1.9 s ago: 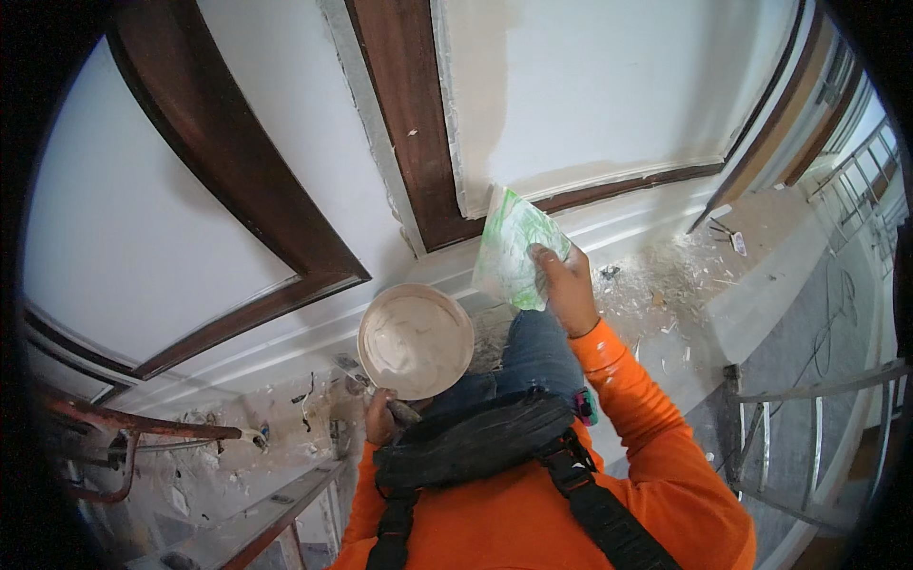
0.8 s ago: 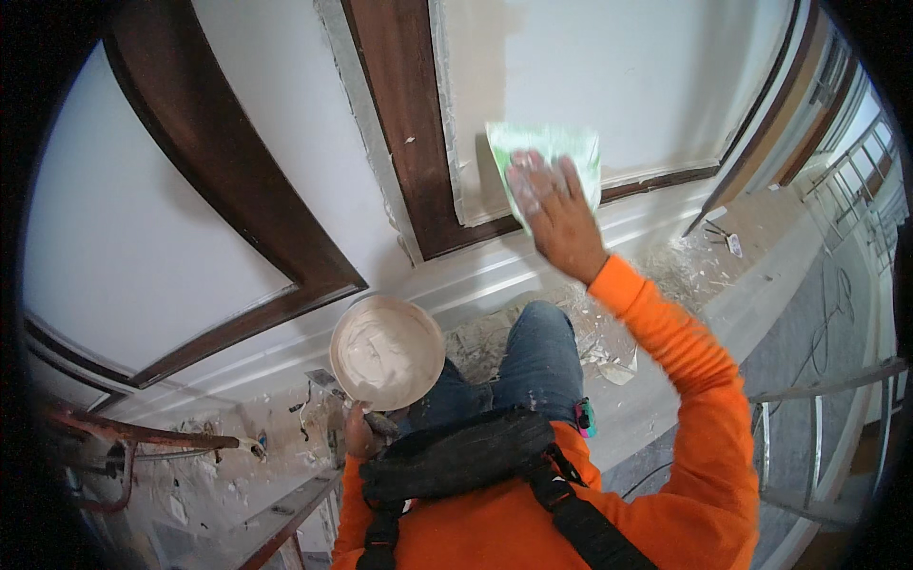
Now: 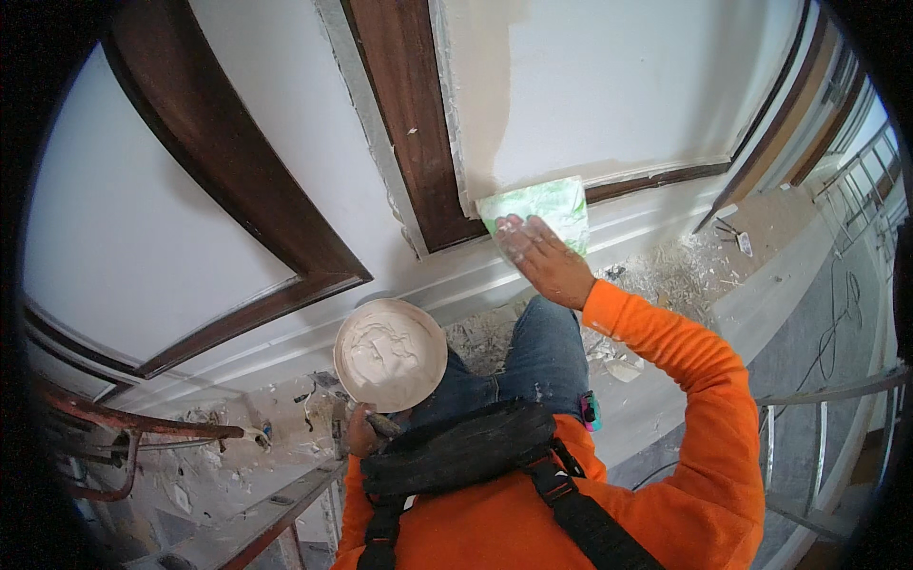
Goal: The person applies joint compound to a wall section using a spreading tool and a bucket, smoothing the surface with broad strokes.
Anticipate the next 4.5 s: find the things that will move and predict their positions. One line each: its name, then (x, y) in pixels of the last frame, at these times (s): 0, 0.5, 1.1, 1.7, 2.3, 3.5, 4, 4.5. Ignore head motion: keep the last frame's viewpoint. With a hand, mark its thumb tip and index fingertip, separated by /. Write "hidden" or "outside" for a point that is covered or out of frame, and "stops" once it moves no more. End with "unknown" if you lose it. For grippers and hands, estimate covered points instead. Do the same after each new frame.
green and white plastic spreader: (539, 214) (552, 196) (539, 215) (553, 226) (535, 209) (552, 239) (515, 188) (513, 186)
round tub of joint compound: (389, 355) (404, 345) (399, 347) (400, 340) (393, 348) (412, 341) (409, 343) (400, 347)
metal putty knife: (375, 420) (386, 411) (381, 411) (377, 404) (371, 413) (391, 408) (392, 412) (386, 414)
left hand: (365, 411)/(368, 404) (376, 404)/(380, 394) (371, 406)/(379, 400) (370, 401)/(379, 390) (364, 412)/(367, 401) (387, 396)/(391, 385) (381, 393)/(388, 377) (372, 396)/(382, 387)
right hand: (525, 264)/(500, 235) (541, 241)/(516, 212) (523, 264)/(502, 236) (557, 259)/(531, 234) (522, 257)/(496, 234) (575, 246)/(567, 222) (539, 174)/(519, 159) (534, 175)/(515, 162)

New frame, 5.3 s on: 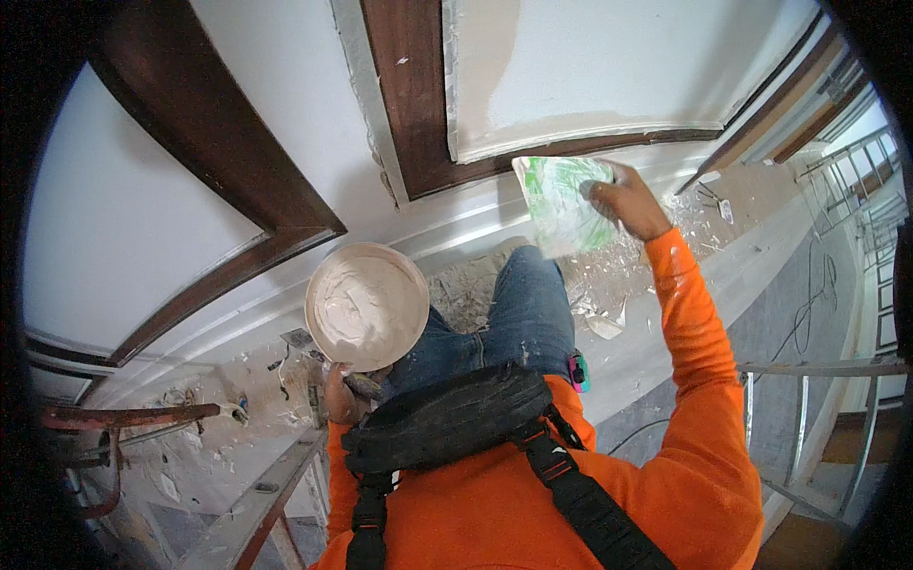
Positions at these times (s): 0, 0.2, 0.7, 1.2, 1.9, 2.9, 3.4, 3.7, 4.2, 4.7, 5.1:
green and white plastic spreader: (565, 204) (550, 234) (508, 228) (483, 263) (508, 244) (527, 261) (517, 268) (506, 261) (541, 204) (566, 158) (678, 160)
round tub of joint compound: (367, 306) (372, 300) (399, 275) (368, 275) (394, 280) (398, 275) (394, 270) (394, 274) (391, 280) (375, 289) (375, 293)
metal putty knife: (354, 380) (355, 375) (378, 358) (365, 372) (381, 371) (363, 345) (357, 341) (354, 346) (354, 350) (349, 359) (373, 373)
left hand: (345, 362)/(347, 340) (339, 355)/(346, 345) (366, 344)/(374, 329) (349, 346)/(363, 315) (365, 363)/(372, 352) (393, 364)/(379, 346) (390, 354)/(375, 332) (391, 361)/(381, 347) (387, 368)/(383, 350) (375, 378)/(374, 359) (381, 371)/(374, 355)
right hand: (589, 195)/(577, 172) (574, 202)/(558, 182) (541, 245)/(536, 219) (500, 301)/(474, 281) (535, 267)/(537, 240) (556, 268)/(574, 244) (544, 276)/(560, 258) (528, 270)/(556, 246) (580, 228)/(600, 208) (603, 168)/(630, 146) (699, 248)/(683, 176)

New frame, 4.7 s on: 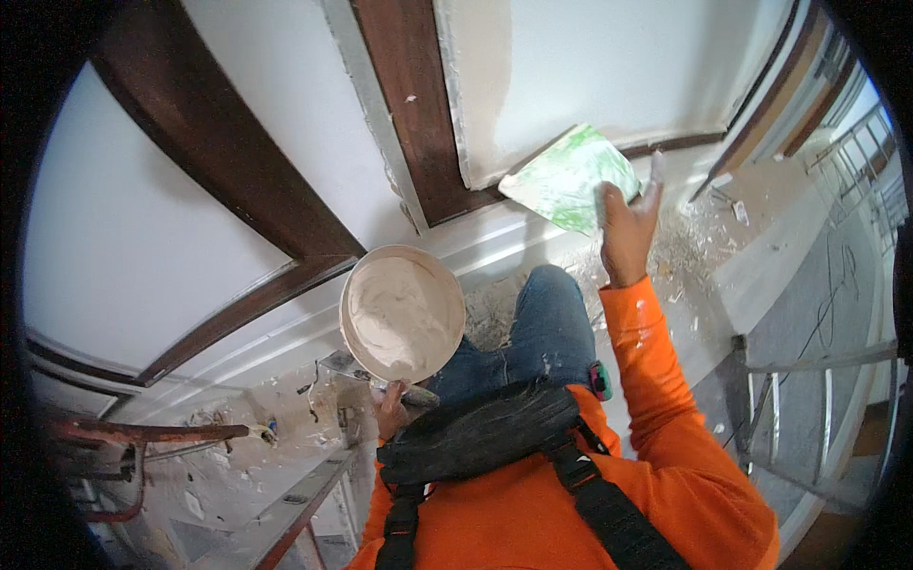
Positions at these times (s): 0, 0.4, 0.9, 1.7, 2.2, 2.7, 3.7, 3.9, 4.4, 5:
green and white plastic spreader: (573, 178) (674, 169) (714, 144) (526, 176) (510, 171) (505, 155) (506, 163) stops
round tub of joint compound: (402, 313) (402, 317) (395, 312) (409, 329) (411, 330) (409, 331) stops
metal putty knife: (378, 380) (402, 392) (404, 385) (428, 405) (433, 405) (431, 406) (429, 407) (427, 409) stops
left hand: (403, 398)/(403, 381) (409, 391)/(402, 376) (395, 379)/(398, 372) (438, 398)/(417, 391) (419, 389)/(413, 371) (415, 391)/(413, 375) (411, 390)/(411, 371) (408, 391)/(409, 375) (410, 402)/(407, 379) (408, 395)/(410, 379)
right hand: (608, 185)/(633, 160) (699, 252)/(682, 184) (718, 190)/(718, 176) (573, 174)/(547, 165) (555, 164)/(529, 154) (533, 142)/(519, 128) (537, 152)/(512, 137) (539, 152)/(515, 139) (545, 158)/(525, 144) (541, 158)/(517, 143)

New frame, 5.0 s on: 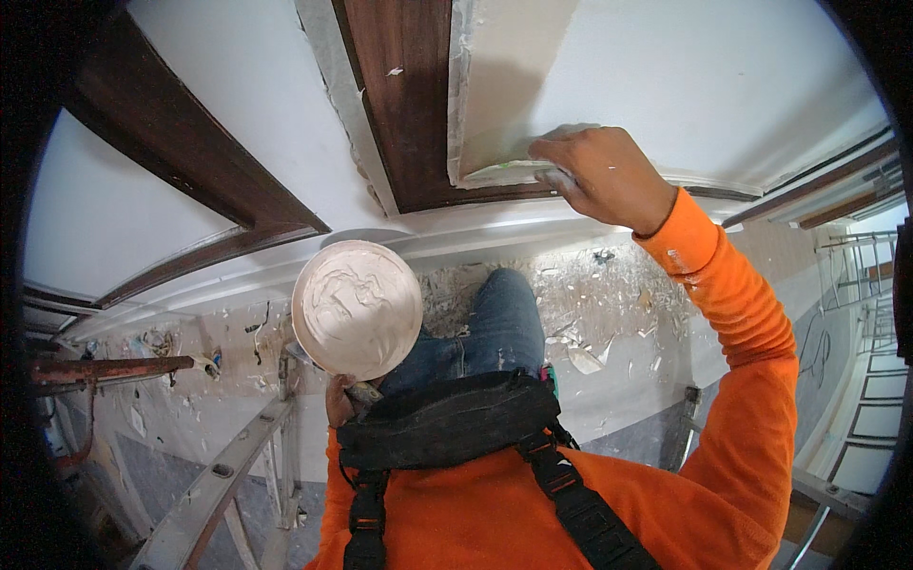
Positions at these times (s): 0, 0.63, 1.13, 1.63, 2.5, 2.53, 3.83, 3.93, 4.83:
green and white plastic spreader: (514, 171) (531, 172) (524, 170) (523, 152) (556, 142) (559, 148) (512, 170) (514, 163) (715, 185)
metal putty knife: (358, 392) (357, 391) (359, 392) (359, 390) (358, 390) (359, 389) (359, 388) (359, 389) (347, 371)
right hand: (553, 175)/(529, 147) (573, 183)/(556, 150) (558, 182)/(540, 151) (563, 158)/(555, 136) (601, 172)/(587, 138) (597, 179)/(582, 147) (567, 187)/(550, 160) (570, 178)/(555, 152) (728, 219)/(734, 197)

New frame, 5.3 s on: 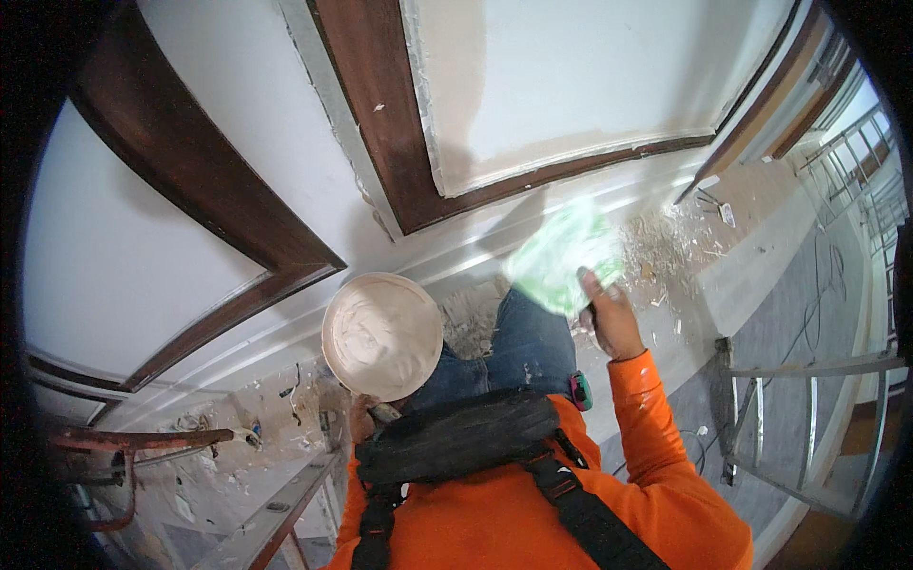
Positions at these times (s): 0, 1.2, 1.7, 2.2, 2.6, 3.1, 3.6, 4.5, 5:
green and white plastic spreader: (565, 256) (666, 94) (591, 59) (534, 10) outside (554, 61) (502, 4) outside hidden
round tub of joint compound: (382, 336) (401, 318) (401, 317) (394, 319) (396, 314) (399, 317) (388, 325) (389, 322) (399, 319)
metal putty knife: (381, 412) (395, 390) (396, 390) (392, 394) (397, 385) (397, 389) (388, 399) (389, 397) (396, 391)
left hand: (364, 403)/(370, 399) (382, 381)/(389, 376) (381, 380)/(387, 370) (370, 378)/(385, 379) (382, 373)/(391, 369) (372, 377)/(386, 376) (373, 388)/(385, 386) (368, 382)/(380, 382) (374, 376)/(389, 377)
right hand: (591, 273)/(581, 271) (721, 132)/(737, 99) (613, 105)/(608, 77) (582, 16)/outside outside (614, 60)/(570, 14) (557, 58)/outside (589, 14)/outside unknown

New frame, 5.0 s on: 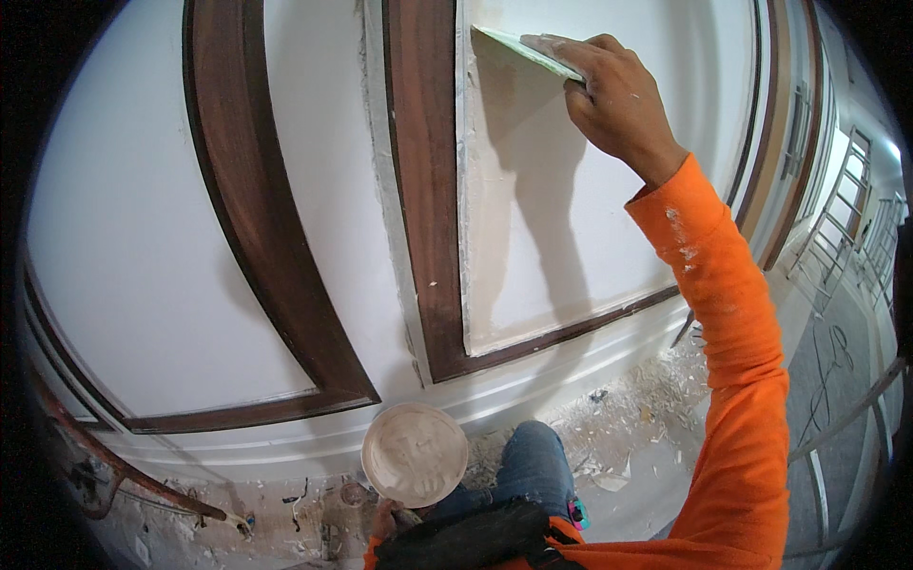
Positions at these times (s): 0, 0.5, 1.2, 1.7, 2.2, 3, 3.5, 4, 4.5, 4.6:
green and white plastic spreader: (528, 53) (524, 217) (473, 54) (562, 63) (528, 54) (531, 82) (527, 19) (563, 31) (531, 34) (540, 75)
right hand: (578, 79)/(536, 42) (574, 215)/(544, 189) (463, 105)/(488, 54) (573, 94)/(555, 67) (539, 94)/(503, 47) (538, 124)/(501, 82) (556, 60)/(510, 19) (597, 84)/(566, 38) (561, 77)/(524, 32) (548, 115)/(509, 72)

